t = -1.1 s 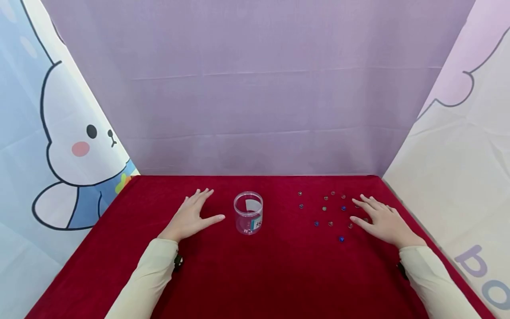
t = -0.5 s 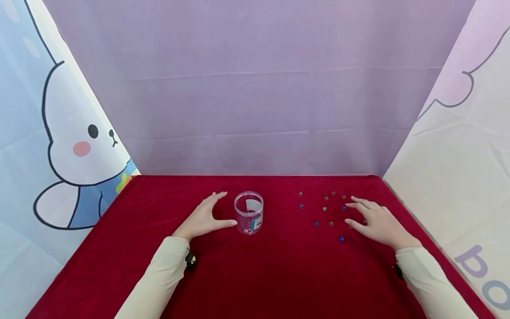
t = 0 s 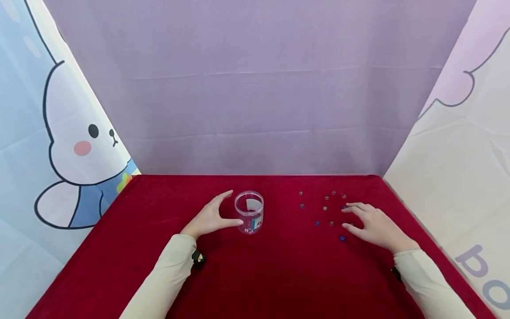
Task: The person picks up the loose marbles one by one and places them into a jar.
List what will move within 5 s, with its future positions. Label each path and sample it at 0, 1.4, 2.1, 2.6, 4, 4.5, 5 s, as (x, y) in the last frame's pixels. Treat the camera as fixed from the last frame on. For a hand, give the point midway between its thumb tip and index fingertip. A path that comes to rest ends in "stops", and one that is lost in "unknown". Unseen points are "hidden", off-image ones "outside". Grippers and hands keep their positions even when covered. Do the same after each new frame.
bright blue marble: (343, 238) (343, 238) (342, 238) (342, 237) (322, 225) (311, 221) (301, 217)
left hand: (235, 207) (245, 206) (248, 208) stops
right hand: (343, 220) (336, 240) (339, 242) (339, 242) (321, 228) (309, 224) (298, 220)

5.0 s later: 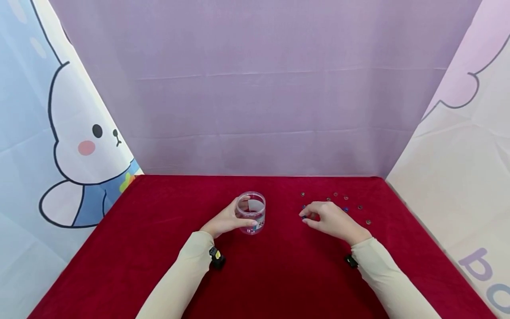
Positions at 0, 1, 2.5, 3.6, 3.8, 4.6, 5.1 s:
bright blue marble: (304, 217) (281, 209) (260, 201) hidden hidden hidden hidden
right hand: (301, 221) (278, 213) (257, 203) (263, 204) (267, 205) (293, 211) (313, 212)

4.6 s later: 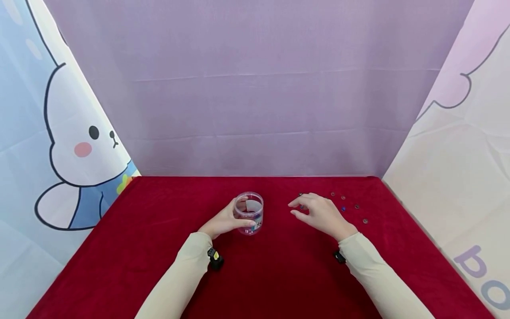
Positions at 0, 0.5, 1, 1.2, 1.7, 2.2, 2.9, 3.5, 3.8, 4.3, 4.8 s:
dark blue marble: hidden (317, 224) (317, 224) (317, 224) (317, 224) (317, 224) (317, 224) (317, 224) (317, 224) (315, 219) (312, 214)
right hand: (290, 211) (310, 211) (319, 216) (318, 218) (316, 224) (313, 225) (314, 226) (314, 226) (314, 226) (313, 221) (310, 216)

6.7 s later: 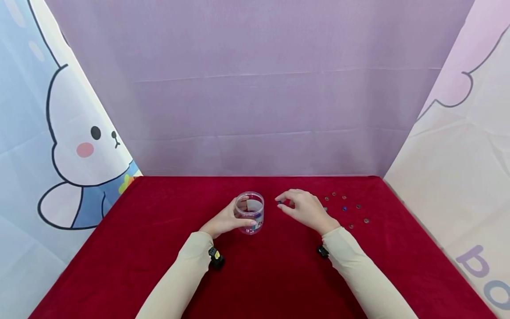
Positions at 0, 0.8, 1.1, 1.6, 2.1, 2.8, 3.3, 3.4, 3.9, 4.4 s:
dark blue marble: (279, 203) (264, 199) (259, 201) hidden hidden hidden hidden hidden hidden hidden
right hand: (277, 205) (261, 202) (256, 202) (253, 203) (255, 204) (268, 205) (280, 210) (282, 210) (295, 211) (312, 212)

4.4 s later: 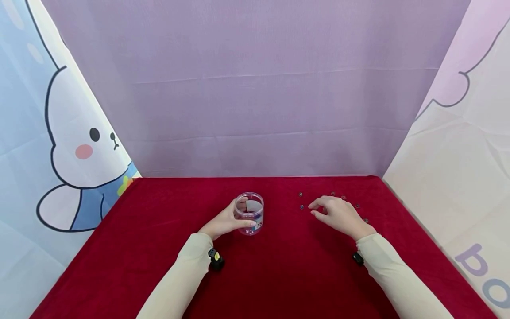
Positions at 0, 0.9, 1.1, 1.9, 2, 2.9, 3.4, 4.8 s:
greenish glass marble: (331, 224) (331, 224) (331, 224) (331, 224) (331, 224) (331, 223) (329, 219) (304, 211)
right hand: (311, 212) (331, 218) (330, 220) (328, 226) (328, 227) (329, 225) (327, 220) (303, 213)

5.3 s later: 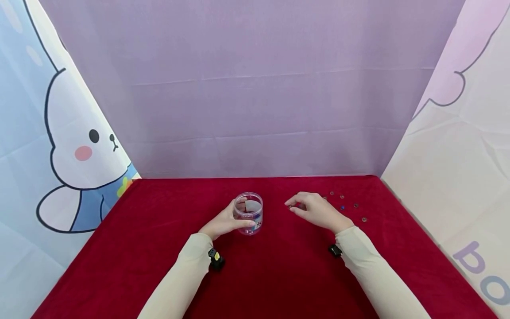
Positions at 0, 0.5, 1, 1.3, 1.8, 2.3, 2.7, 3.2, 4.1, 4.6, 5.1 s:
greenish glass marble: (289, 206) (275, 202) (262, 201) (257, 202) hidden hidden hidden hidden hidden hidden hidden
right hand: (287, 209) (273, 205) (259, 204) (255, 205) (253, 205) (257, 205) (261, 205) (271, 206) (298, 211) (313, 210) (330, 213)

